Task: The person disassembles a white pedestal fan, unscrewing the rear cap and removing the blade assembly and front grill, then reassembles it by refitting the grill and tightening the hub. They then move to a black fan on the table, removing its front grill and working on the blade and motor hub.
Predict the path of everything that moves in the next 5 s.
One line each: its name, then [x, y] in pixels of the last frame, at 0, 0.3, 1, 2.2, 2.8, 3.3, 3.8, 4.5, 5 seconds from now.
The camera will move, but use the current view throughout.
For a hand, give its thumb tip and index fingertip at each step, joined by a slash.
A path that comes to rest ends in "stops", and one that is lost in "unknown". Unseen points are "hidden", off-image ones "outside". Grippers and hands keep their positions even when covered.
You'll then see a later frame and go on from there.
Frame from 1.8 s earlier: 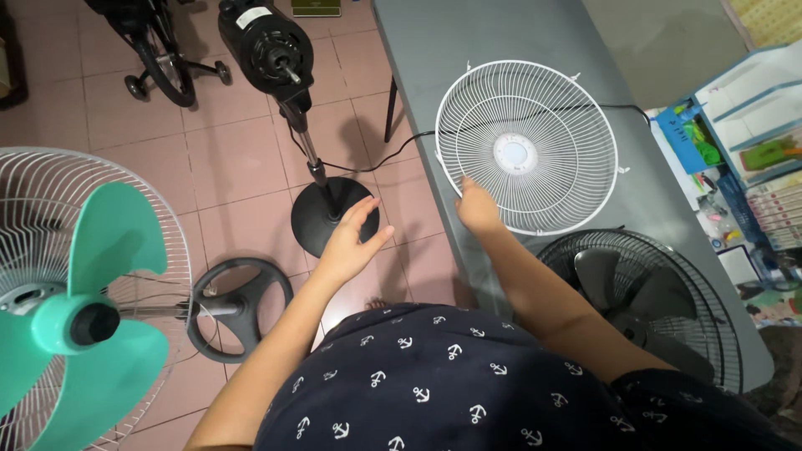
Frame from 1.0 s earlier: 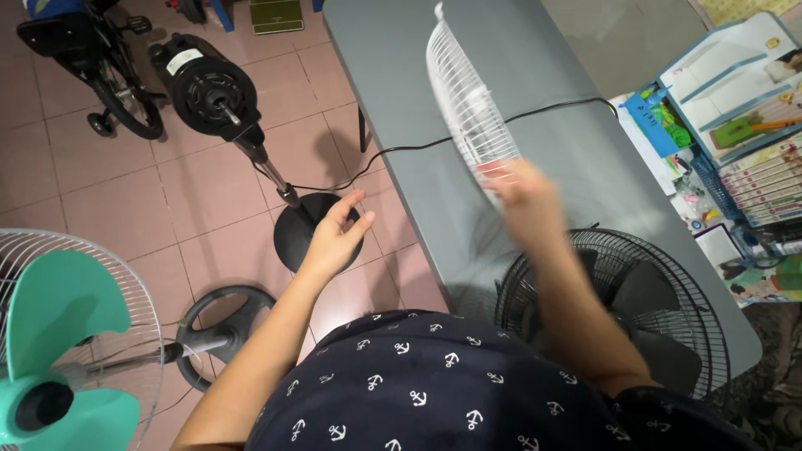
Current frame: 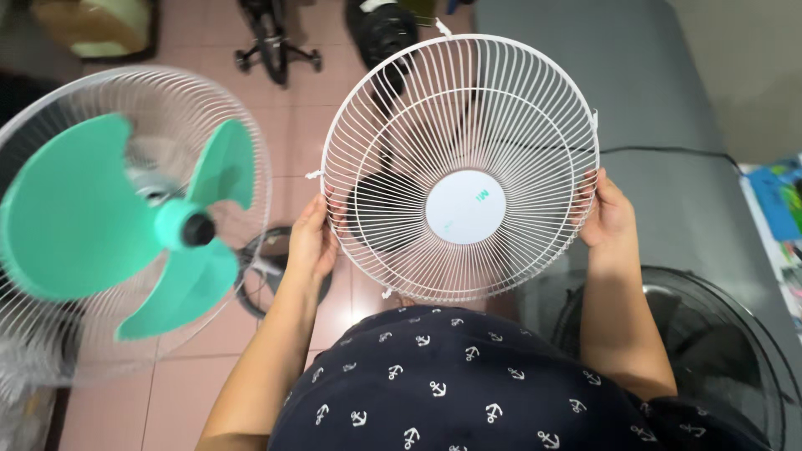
white front fan grill: [461, 173] [398, 176] [337, 171] [277, 242] [238, 235] [181, 252] [118, 257] [82, 275] [89, 271]
left hand: [321, 197]/[334, 189] [266, 221]/[280, 209] [221, 260]/[232, 247] [246, 238]/[261, 252] [145, 350]/[176, 351] [92, 380]/[121, 368] [34, 399]/[7, 388] outside [10, 418]/outside
right hand: [605, 173]/[591, 177] [533, 156]/[520, 158] [493, 79]/[475, 89] [244, 234]/[254, 199] [363, 191]/[345, 212] [337, 179]/[301, 204] [316, 159]/[275, 181] [301, 164]/[270, 187] [305, 166]/[274, 184]

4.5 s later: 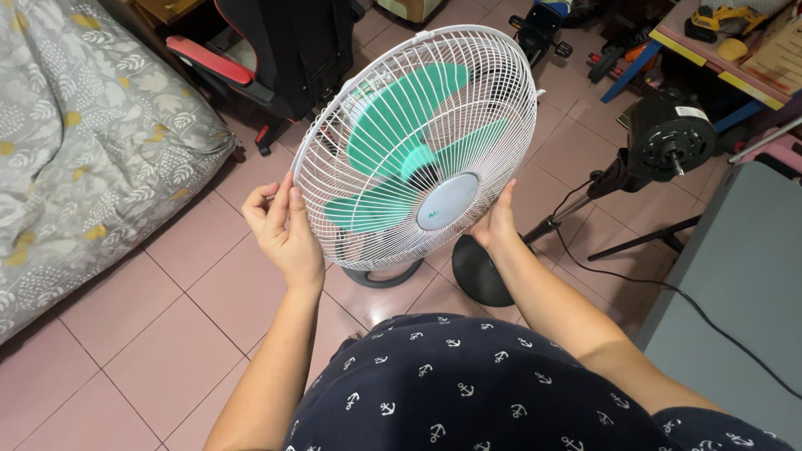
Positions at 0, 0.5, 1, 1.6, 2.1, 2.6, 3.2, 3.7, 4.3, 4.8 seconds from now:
left hand: [298, 192]/[293, 176] [300, 195]/[295, 179] [291, 193]/[286, 177] [286, 193]/[282, 180] [285, 203]/[285, 193] [292, 205]/[291, 195] [281, 205]/[279, 198] [319, 218]/[268, 185] [358, 230]/[277, 185] [354, 230]/[274, 187]
right hand: [517, 178]/[473, 177] [517, 181]/[477, 177] [513, 182]/[470, 177] [513, 177]/[467, 169] [516, 176]/[464, 167] [519, 173]/[477, 160] [516, 171]/[478, 166] [492, 162]/[460, 161] [562, 127]/[540, 108] [544, 112]/[538, 88]

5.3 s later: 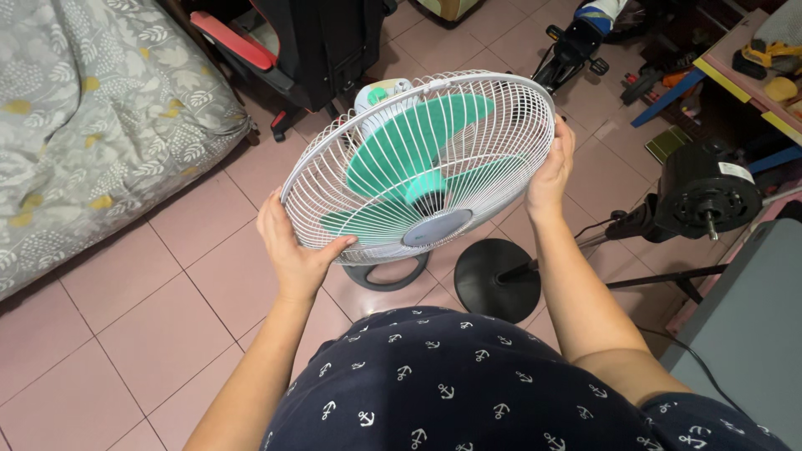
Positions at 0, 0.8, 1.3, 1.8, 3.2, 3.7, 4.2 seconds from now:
left hand: [357, 240]/[280, 189] [358, 242]/[268, 206] [353, 237]/[275, 204] [356, 244]/[269, 210] [321, 251]/[320, 237] [319, 237]/[352, 235] [334, 233]/[357, 232]
right hand: [559, 139]/[549, 117] [558, 142]/[556, 115] [560, 144]/[554, 117] [568, 146]/[561, 119] [505, 178]/[473, 181] [500, 175]/[469, 186] [505, 165]/[479, 169]

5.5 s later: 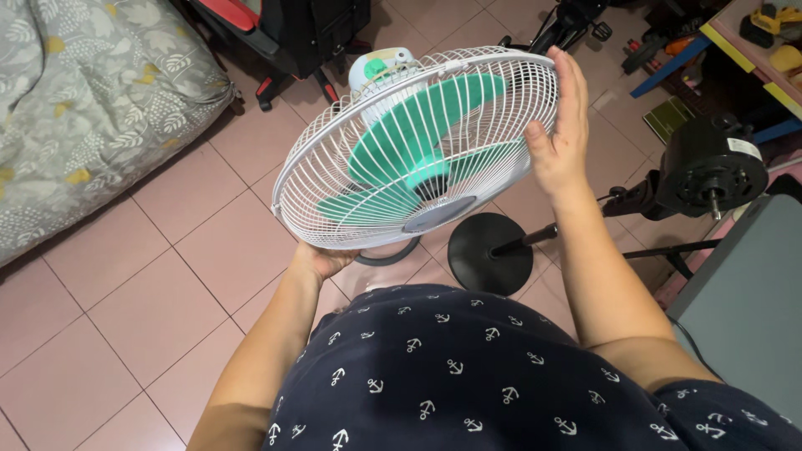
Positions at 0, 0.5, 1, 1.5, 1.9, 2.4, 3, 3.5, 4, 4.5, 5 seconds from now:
white front fan grill: [419, 153] [422, 149] [415, 151] [410, 157] [414, 157] [413, 151] [416, 151] [415, 151] [442, 158] stops
left hand: [332, 209]/[352, 212] [330, 212]/[354, 218] [333, 212]/[357, 215] [327, 215]/[350, 217] [316, 214]/[342, 215] [277, 196]/[308, 188] [430, 195]/[362, 76] [421, 195]/[360, 82] [395, 225]/[347, 154] [422, 281]/[429, 235] [466, 308]/[496, 269]
right hand: [530, 124]/[560, 53] [529, 123]/[560, 51] [523, 128]/[559, 56] [514, 134]/[551, 59] [604, 129]/[588, 120] [493, 154]/[464, 159] [490, 149]/[462, 162] [490, 155]/[466, 167] [552, 173]/[514, 172] [577, 222]/[551, 195] [600, 294]/[586, 264]

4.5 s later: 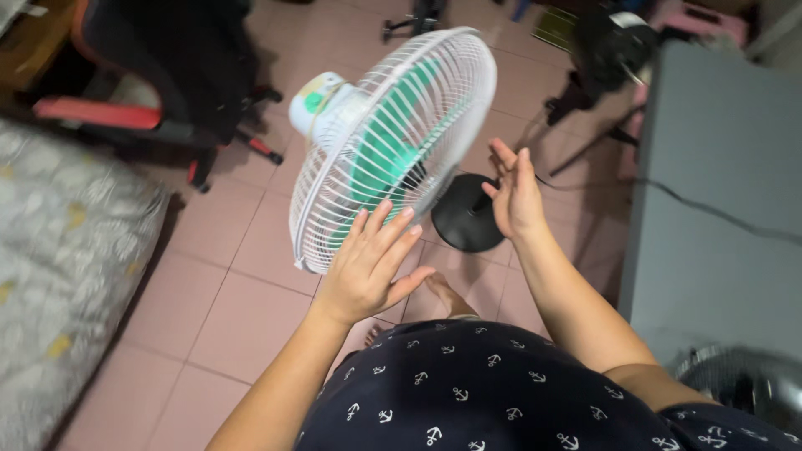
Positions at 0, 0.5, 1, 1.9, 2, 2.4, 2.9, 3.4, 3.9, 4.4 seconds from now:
black front fan grill: [742, 395] [742, 395] [742, 395] [742, 395] [742, 395] [742, 395] [742, 395] [742, 395] outside outside
black five-blade fan propeller: [746, 401] [746, 401] [746, 401] [746, 401] [746, 401] [746, 401] [746, 401] [746, 401] outside [801, 438]
black ring lock nut: hidden hidden hidden [721, 443] [721, 443] [721, 443] [721, 443] [721, 443] [700, 429] [671, 378]
small black blade cap: hidden hidden hidden [733, 423] [733, 423] [733, 423] [733, 423] [733, 423] [713, 407] [676, 355]
left hand: [429, 270]/[414, 228] [476, 273]/[484, 227] [580, 320]/[605, 282] [618, 390]/[660, 367] [612, 387]/[654, 367] [602, 375]/[638, 362] [607, 362]/[636, 343] [617, 352]/[630, 325] [631, 353]/[641, 339] [608, 317]/[635, 322]
right hand: [527, 153]/[494, 141] [576, 203]/[552, 184] [691, 317]/[678, 295] outside outside [637, 434]/[662, 439] [629, 416]/[648, 422] outside outside outside

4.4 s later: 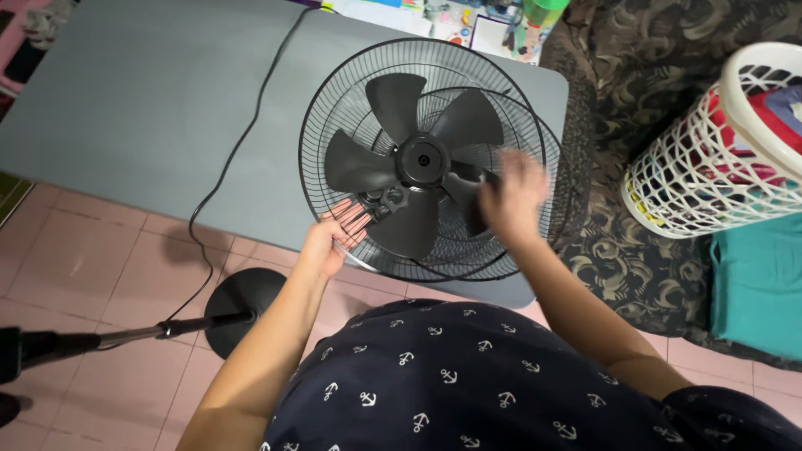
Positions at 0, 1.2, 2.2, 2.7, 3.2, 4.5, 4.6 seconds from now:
black front fan grill: [422, 159] [328, 152] [270, 150] [268, 143] stops
black five-blade fan propeller: [422, 160] [338, 152] [276, 149] [270, 142] stops
black rear fan grill: [484, 184] [484, 184] [484, 184] [484, 184] [474, 172] [263, 135] [231, 151]
black ring lock nut: [393, 198] [301, 213] [267, 204] [298, 180] stops
small black blade cap: [371, 199] [462, 190] [333, 187] [311, 190] [298, 180] stops
left hand: [343, 233]/[349, 201] [300, 254]/[293, 221] [291, 231]/[275, 213] [311, 223]/[332, 228] [412, 199]/[410, 202] [263, 270]/[221, 245] [246, 288]/[199, 264]
right hand: [488, 190]/[504, 158] [473, 202]/[469, 185] [357, 201]/[341, 193] [337, 204]/[323, 188] [482, 226]/[497, 201] [400, 143]/[385, 149] [373, 145]/[362, 149]

